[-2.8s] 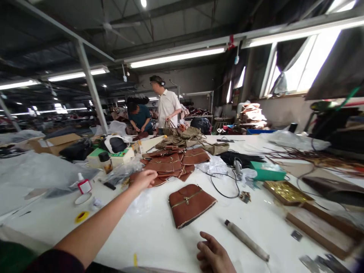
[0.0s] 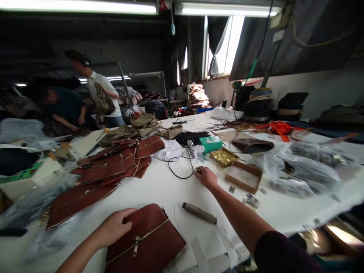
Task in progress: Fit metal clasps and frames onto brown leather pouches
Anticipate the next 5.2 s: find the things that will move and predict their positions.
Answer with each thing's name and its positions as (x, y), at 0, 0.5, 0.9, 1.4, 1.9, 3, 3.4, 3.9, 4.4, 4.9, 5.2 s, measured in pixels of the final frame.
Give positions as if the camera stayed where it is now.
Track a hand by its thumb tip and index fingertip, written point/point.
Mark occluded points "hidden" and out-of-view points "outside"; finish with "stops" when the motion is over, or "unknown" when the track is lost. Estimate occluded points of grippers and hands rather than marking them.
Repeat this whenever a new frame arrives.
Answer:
brown leather zip pouch: (146, 243) (134, 255) (134, 255) (134, 255) (134, 255) (134, 255) (134, 255) (139, 254) (136, 250) outside outside
brass clasp: hidden (176, 179) (139, 256) (128, 263) outside outside outside (149, 263) (152, 232) (142, 245) (138, 262)
brass clasp: hidden hidden (144, 254) (179, 210) (204, 186) stops
left hand: (134, 224)/(143, 213) (136, 223)/(138, 213) (143, 262)/(146, 235) (121, 267)/(133, 249) outside/(142, 263) outside outside (128, 231)/(126, 218) (136, 229)/(130, 218) (120, 256)/(127, 244) (116, 272)/(129, 251)
right hand: (197, 172)/(197, 170) (181, 182)/(180, 182) (145, 259)/(141, 260) (177, 207)/(179, 203) outside outside outside (143, 255)/(147, 263) (152, 225)/(155, 235) (145, 244)/(150, 249) (136, 266)/(141, 269)

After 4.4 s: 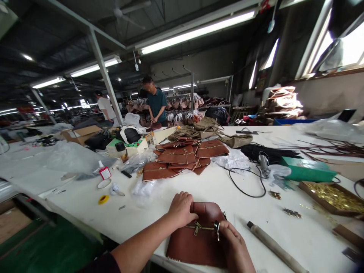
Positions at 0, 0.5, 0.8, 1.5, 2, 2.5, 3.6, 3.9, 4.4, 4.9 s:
brown leather zip pouch: (196, 235) (193, 250) (199, 265) outside outside outside outside outside outside outside
brass clasp: (217, 230) (212, 234) (215, 243) (224, 254) (227, 264) outside outside outside outside outside
left hand: (197, 218)/(192, 205) (191, 229)/(194, 224) (196, 238)/(202, 230) (205, 255)/(219, 242) (211, 271)/(226, 252) outside outside outside outside outside
right hand: (219, 223)/(219, 235) (216, 234)/(217, 243) (215, 245)/(216, 252) (227, 258)/(227, 267) (230, 271)/outside outside outside outside outside outside

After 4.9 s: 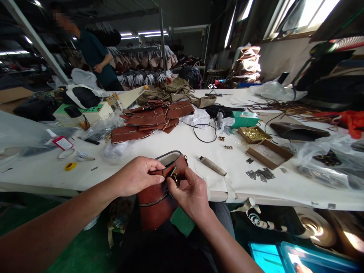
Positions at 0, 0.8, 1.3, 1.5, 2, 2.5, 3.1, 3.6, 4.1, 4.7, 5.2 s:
brown leather zip pouch: (159, 197) (159, 198) (159, 191) (155, 190) (156, 195) (154, 178) (158, 191) (165, 188) (164, 188) stops
brass clasp: (174, 175) (176, 173) (174, 175) (172, 178) (164, 188) (160, 188) hidden hidden hidden hidden hidden
left hand: (166, 181)/(170, 176) (167, 178)/(173, 177) (164, 182)/(175, 181) (161, 183)/(173, 177) (159, 194)/(165, 186) (149, 186)/(155, 187) (168, 237)/(168, 211) (168, 224)/(174, 202) (172, 213)/(182, 202) stops

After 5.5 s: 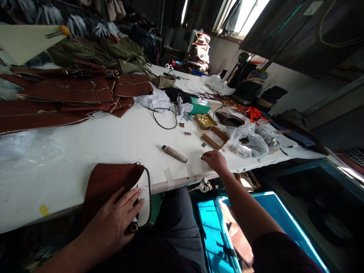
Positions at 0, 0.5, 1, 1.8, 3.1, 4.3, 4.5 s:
tape-wrapped metal hand tool: (175, 154) (175, 154) (175, 154) (175, 154) (163, 160) (161, 183) (160, 188)
small metal backing plate: hidden (203, 155) (187, 161) (143, 192) (143, 194) (140, 196) (141, 197)
right hand: (203, 156)/(204, 156) (201, 157)/(203, 155) (187, 160)/(187, 158) (143, 191)/(141, 191) (168, 148)/(160, 149) unknown

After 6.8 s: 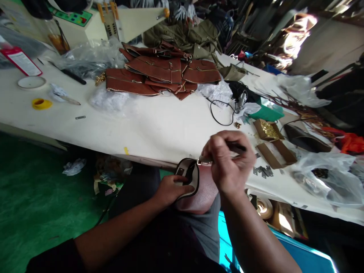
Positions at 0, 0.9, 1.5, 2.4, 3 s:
brown leather zip pouch: (197, 186) (201, 183) (202, 191) (243, 201) (333, 223)
tape-wrapped metal hand tool: (224, 152) (202, 154) (204, 165) (278, 170) (252, 169)
small metal backing plate: (180, 171) hidden hidden hidden (201, 157)
right hand: (218, 136)/(218, 144) (199, 141)/(199, 153) (201, 157)/(202, 171) (249, 146)/(234, 163) (218, 163)/(208, 156)

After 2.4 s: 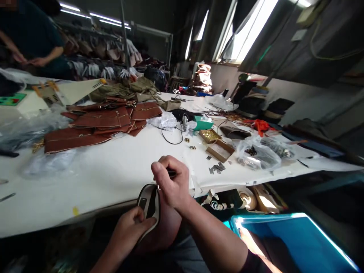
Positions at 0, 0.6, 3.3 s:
brown leather zip pouch: (160, 207) (165, 198) (330, 248)
tape-wrapped metal hand tool: (168, 174) (189, 175) hidden
right hand: (148, 166)/(156, 180) (159, 183)/(155, 179) (251, 203)/(250, 205)

